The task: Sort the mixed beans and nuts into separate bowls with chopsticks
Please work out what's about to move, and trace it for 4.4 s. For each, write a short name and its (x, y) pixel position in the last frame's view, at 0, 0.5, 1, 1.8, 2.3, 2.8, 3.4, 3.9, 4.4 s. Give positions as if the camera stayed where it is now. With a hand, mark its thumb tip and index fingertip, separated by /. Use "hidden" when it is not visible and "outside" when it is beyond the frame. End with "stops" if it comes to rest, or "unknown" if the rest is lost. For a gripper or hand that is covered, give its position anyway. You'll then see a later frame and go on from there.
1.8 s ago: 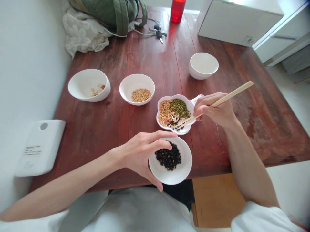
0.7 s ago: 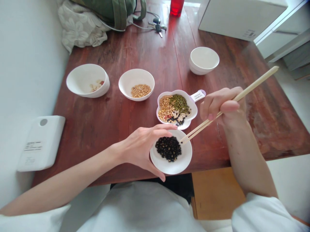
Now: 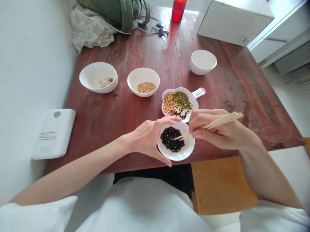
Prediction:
pair of wooden chopsticks: (209, 126) (207, 134) (206, 146) (219, 86) (212, 91) (211, 91) (223, 90) (212, 90) (209, 91)
left hand: (170, 167)/(178, 124) (170, 167)/(178, 124) (170, 168)/(179, 124) (170, 168)/(176, 128) (171, 164)/(177, 129) (169, 164)/(177, 128) (166, 165)/(172, 122) (164, 163)/(168, 120) (165, 160)/(170, 119)
right hand: (189, 134)/(193, 137) (185, 144)/(184, 146) (182, 149)/(184, 152) (206, 90)/(202, 96) (198, 95)/(195, 103) (197, 96)/(195, 102) (216, 91)/(210, 99) (199, 92)/(196, 99) (197, 93)/(195, 99)

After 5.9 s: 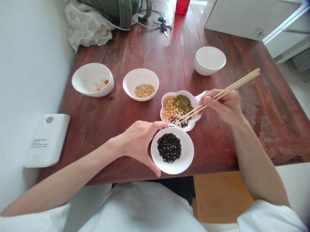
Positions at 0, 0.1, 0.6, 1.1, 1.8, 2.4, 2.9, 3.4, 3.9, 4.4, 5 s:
pair of wooden chopsticks: (219, 96) (219, 96) (220, 96) (219, 97) (217, 97) (216, 98) (216, 98) (228, 104) (221, 97) (215, 98) (228, 97)
right hand: (202, 100)/(200, 104) (202, 100)/(200, 104) (202, 100)/(201, 103) (202, 100)/(200, 105) (202, 101)/(199, 105) (201, 101)/(198, 106) (201, 100)/(199, 105) (220, 105)/(211, 111) (207, 98)/(204, 104) (200, 101)/(197, 107) (220, 97)/(214, 104)

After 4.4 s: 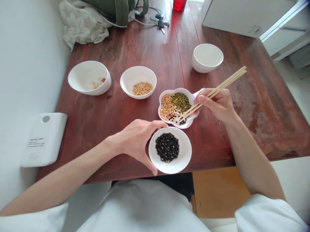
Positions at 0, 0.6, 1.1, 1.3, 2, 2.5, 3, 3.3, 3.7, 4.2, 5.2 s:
pair of wooden chopsticks: (212, 95) (224, 93) (225, 91) (217, 93) (213, 95) (214, 94) (214, 94) (214, 94) (215, 94) (219, 93) (213, 95)
right hand: (197, 98)/(195, 104) (217, 93)/(211, 100) (209, 95)/(205, 100) (201, 99)/(199, 102) (199, 99)/(199, 105) (202, 97)/(199, 103) (201, 98)/(200, 103) (201, 98)/(199, 102) (201, 98)/(198, 103) (212, 94)/(207, 100) (199, 99)/(197, 104)

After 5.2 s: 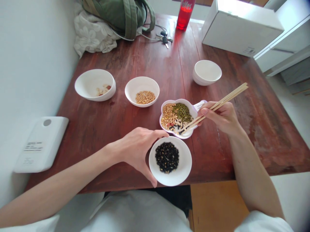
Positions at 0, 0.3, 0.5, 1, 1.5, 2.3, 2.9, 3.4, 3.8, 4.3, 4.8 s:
pair of wooden chopsticks: (214, 109) (217, 108) (227, 114) (213, 109) (210, 109) stops
right hand: (200, 111)/(198, 115) (207, 109)/(204, 114) (222, 112)/(215, 118) (201, 113)/(198, 117) (199, 111)/(197, 116) (199, 112)/(197, 116) (200, 112)/(197, 116) (199, 113)/(197, 117) (199, 113)/(197, 117) (200, 113)/(197, 116) (200, 116)/(197, 118)

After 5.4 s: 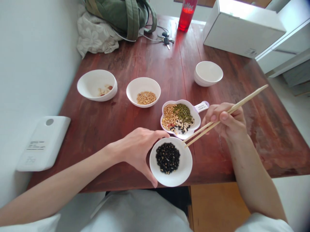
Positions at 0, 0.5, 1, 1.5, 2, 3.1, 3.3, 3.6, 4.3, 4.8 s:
pair of wooden chopsticks: (225, 115) (215, 110) (215, 111) (229, 117) (218, 109) (214, 110) stops
left hand: (158, 187)/(170, 139) (159, 186)/(170, 139) (158, 188)/(170, 139) (159, 189)/(171, 139) (157, 193)/(170, 139) (158, 188)/(169, 139) stops
right hand: (222, 114)/(214, 120) (201, 116)/(199, 116) (202, 114)/(199, 116) (226, 116)/(217, 121) (203, 112)/(201, 114) (201, 114)/(198, 115) (200, 114)/(198, 116) (201, 114)/(198, 116) stops

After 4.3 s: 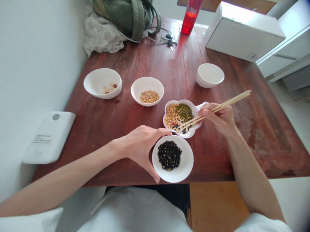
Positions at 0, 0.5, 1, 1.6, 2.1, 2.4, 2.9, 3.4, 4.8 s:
pair of wooden chopsticks: (215, 110) (215, 110) (217, 109) (219, 109) (219, 109) (227, 114) (216, 110) stops
right hand: (202, 112)/(200, 116) (204, 111)/(201, 114) (204, 111)/(201, 114) (206, 111)/(203, 114) (207, 111)/(205, 113) (222, 114)/(215, 119) (202, 114)/(201, 116) (202, 115)/(200, 115) (201, 113)/(198, 118)

